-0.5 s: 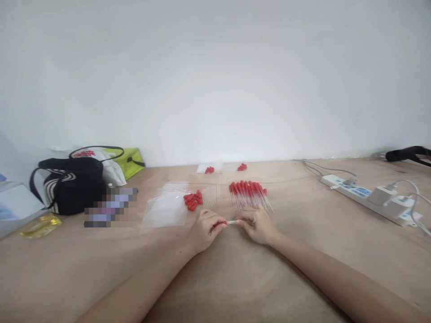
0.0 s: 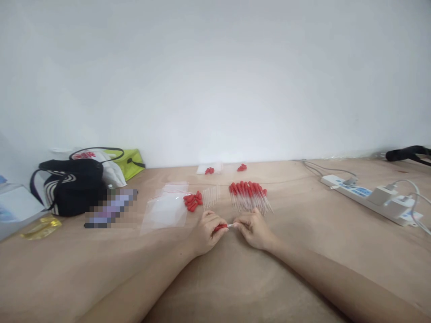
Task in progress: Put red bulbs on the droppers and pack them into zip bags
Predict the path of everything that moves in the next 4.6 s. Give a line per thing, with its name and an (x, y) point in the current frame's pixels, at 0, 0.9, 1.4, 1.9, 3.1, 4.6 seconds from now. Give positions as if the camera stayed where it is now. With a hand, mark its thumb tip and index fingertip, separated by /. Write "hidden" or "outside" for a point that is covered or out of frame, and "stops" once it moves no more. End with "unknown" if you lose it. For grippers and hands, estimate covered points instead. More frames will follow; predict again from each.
red rubber bulb: (220, 228) (227, 189) (222, 189) hidden (218, 191) (218, 191)
clear glass dropper tube: (231, 226) hidden hidden hidden (224, 200) (224, 200)
red rubber bulb: hidden hidden (190, 206) (194, 207) (219, 215) (219, 229)
clear glass dropper tube: hidden hidden hidden hidden (235, 214) (231, 226)
left hand: (225, 228)/(226, 230) (195, 205)/(193, 204) (195, 208)/(192, 209) (199, 210)/(198, 211) (218, 218)/(224, 215) (225, 229)/(225, 232)
right hand: (234, 223)/(235, 231) (229, 195)/(230, 193) (222, 190)/(224, 193) unknown

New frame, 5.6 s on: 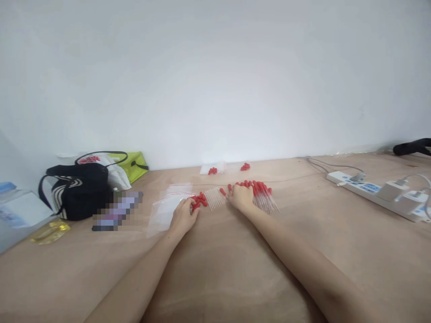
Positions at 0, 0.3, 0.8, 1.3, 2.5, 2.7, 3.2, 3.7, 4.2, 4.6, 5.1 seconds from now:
red rubber bulb: hidden (195, 204) (203, 206) (219, 216) (225, 228) (225, 229) (227, 191) (227, 188) hidden hidden hidden
clear glass dropper tube: hidden hidden hidden (248, 215) (239, 224) (238, 226) (235, 201) hidden hidden hidden hidden
red rubber bulb: hidden hidden hidden hidden hidden hidden hidden hidden hidden (189, 201) (225, 220)
left hand: (197, 209)/(196, 207) (197, 205)/(199, 203) (202, 208)/(206, 208) (222, 218)/(221, 217) (230, 227)/(231, 229) (230, 229)/(231, 230) (208, 207)/(206, 200) (195, 206)/(197, 204) (195, 204)/(195, 201) (191, 202)/(192, 200) (222, 221)/(229, 221)
right hand: (228, 190)/(234, 194) (225, 193)/(227, 196) (224, 194)/(222, 196) (258, 216)/(250, 212) (249, 223)/(241, 225) (247, 224)/(239, 228) (239, 205)/(240, 209) (228, 193)/(235, 196) (227, 196)/(229, 196) (232, 196)/(232, 196) (264, 214)/(255, 213)

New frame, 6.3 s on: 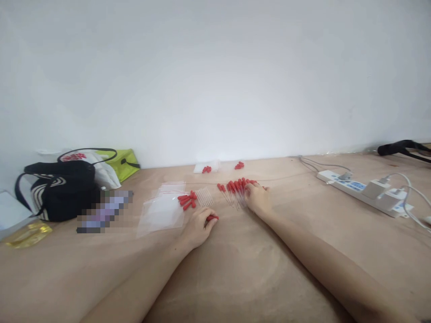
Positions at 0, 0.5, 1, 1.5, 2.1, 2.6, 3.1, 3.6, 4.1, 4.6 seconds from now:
red rubber bulb: (211, 218) (187, 202) (193, 204) (218, 216) (219, 218) (219, 227) (220, 231) (223, 222) (230, 189) (228, 188)
clear glass dropper tube: hidden hidden hidden (235, 212) (231, 218) (233, 225) (232, 229) (232, 226) hidden hidden
left hand: (215, 219)/(216, 221) (193, 202)/(194, 200) (197, 205)/(197, 204) (219, 217)/(220, 218) (222, 220)/(224, 219) (225, 228)/(227, 230) (227, 233)/(227, 234) (221, 221)/(222, 215) (200, 193)/(201, 189) (215, 196)/(218, 196)
right hand: (249, 191)/(246, 190) (216, 197)/(216, 198) (219, 199)/(219, 201) (247, 218)/(239, 217) (241, 221)/(235, 223) (242, 224)/(240, 228) (239, 228)/(244, 236) (237, 225)/(239, 231) (230, 196)/(230, 194) (230, 196)/(232, 195)

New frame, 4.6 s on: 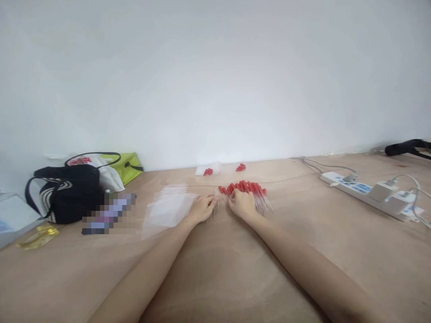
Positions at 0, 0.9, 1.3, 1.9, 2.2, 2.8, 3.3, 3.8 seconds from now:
red rubber bulb: hidden hidden (210, 204) (217, 226) (218, 224) (219, 230) (216, 235) (217, 219)
clear glass dropper tube: hidden hidden (236, 221) (232, 226) (230, 225) (230, 229) (228, 232) (226, 222)
left hand: (217, 198)/(220, 199) (211, 206)/(208, 204) (210, 207)/(210, 208) (220, 226)/(221, 228) (220, 226)/(220, 227) (222, 231)/(224, 234) (224, 236)/(223, 236) (217, 222)/(218, 217)
right hand: (232, 199)/(233, 197) (227, 198)/(228, 198) (247, 222)/(248, 222) (240, 225)/(243, 228) (238, 225)/(240, 229) (238, 227)/(238, 233) (234, 230)/(235, 238) (231, 221)/(231, 225)

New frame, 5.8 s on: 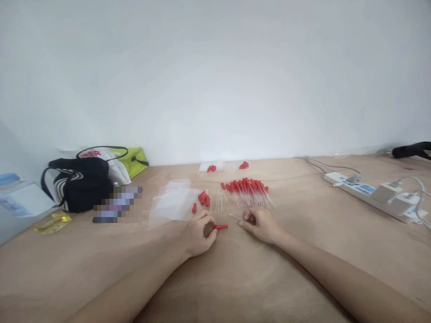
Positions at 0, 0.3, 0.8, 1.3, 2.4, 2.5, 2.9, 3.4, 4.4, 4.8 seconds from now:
red rubber bulb: (221, 227) (221, 229) (225, 215) (224, 215) (223, 217) (223, 213) (235, 184) hidden hidden hidden
red rubber bulb: hidden hidden hidden hidden hidden hidden hidden hidden (195, 200) (221, 218)
left hand: (215, 229)/(218, 227) (225, 225)/(223, 227) (226, 218)/(229, 217) (226, 217)/(228, 220) (225, 219)/(227, 219) (222, 216)/(223, 210) (207, 209)/(206, 199) (207, 210)/(207, 202) (195, 203)/(197, 200) (223, 221)/(223, 220)
right hand: (242, 223)/(248, 223) (243, 217)/(245, 221) (244, 217)/(239, 218) (242, 220)/(238, 222) (236, 223)/(234, 225) (238, 219)/(237, 222) (241, 189)/(241, 189) (236, 190)/(239, 190) (242, 218)/(245, 220) (243, 217)/(245, 221)

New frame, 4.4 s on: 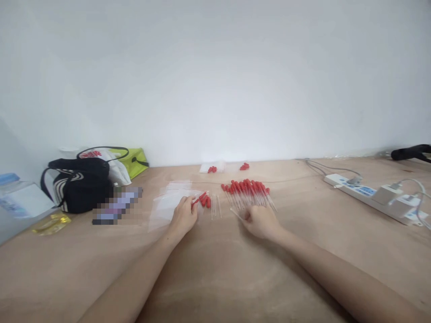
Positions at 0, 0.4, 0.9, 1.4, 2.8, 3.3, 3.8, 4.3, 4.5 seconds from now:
red rubber bulb: (196, 201) (222, 220) (223, 217) (222, 217) (224, 230) (228, 196) (227, 187) hidden hidden
clear glass dropper tube: (237, 214) (236, 218) (235, 217) (235, 215) (235, 229) (235, 206) hidden hidden hidden
left hand: (196, 205)/(198, 201) (225, 223)/(224, 221) (225, 221)/(224, 221) (225, 220)/(225, 220) (230, 232)/(230, 234) (213, 210)/(214, 199) (207, 203)/(207, 200) (202, 203)/(204, 201) (202, 201)/(203, 195)
right hand: (244, 220)/(246, 222) (245, 219)/(246, 222) (244, 219)/(243, 221) (244, 218)/(243, 220) (239, 226)/(240, 234) (237, 211)/(236, 214) (228, 193)/(231, 191) (220, 204)/(222, 206) (221, 204)/(224, 207)

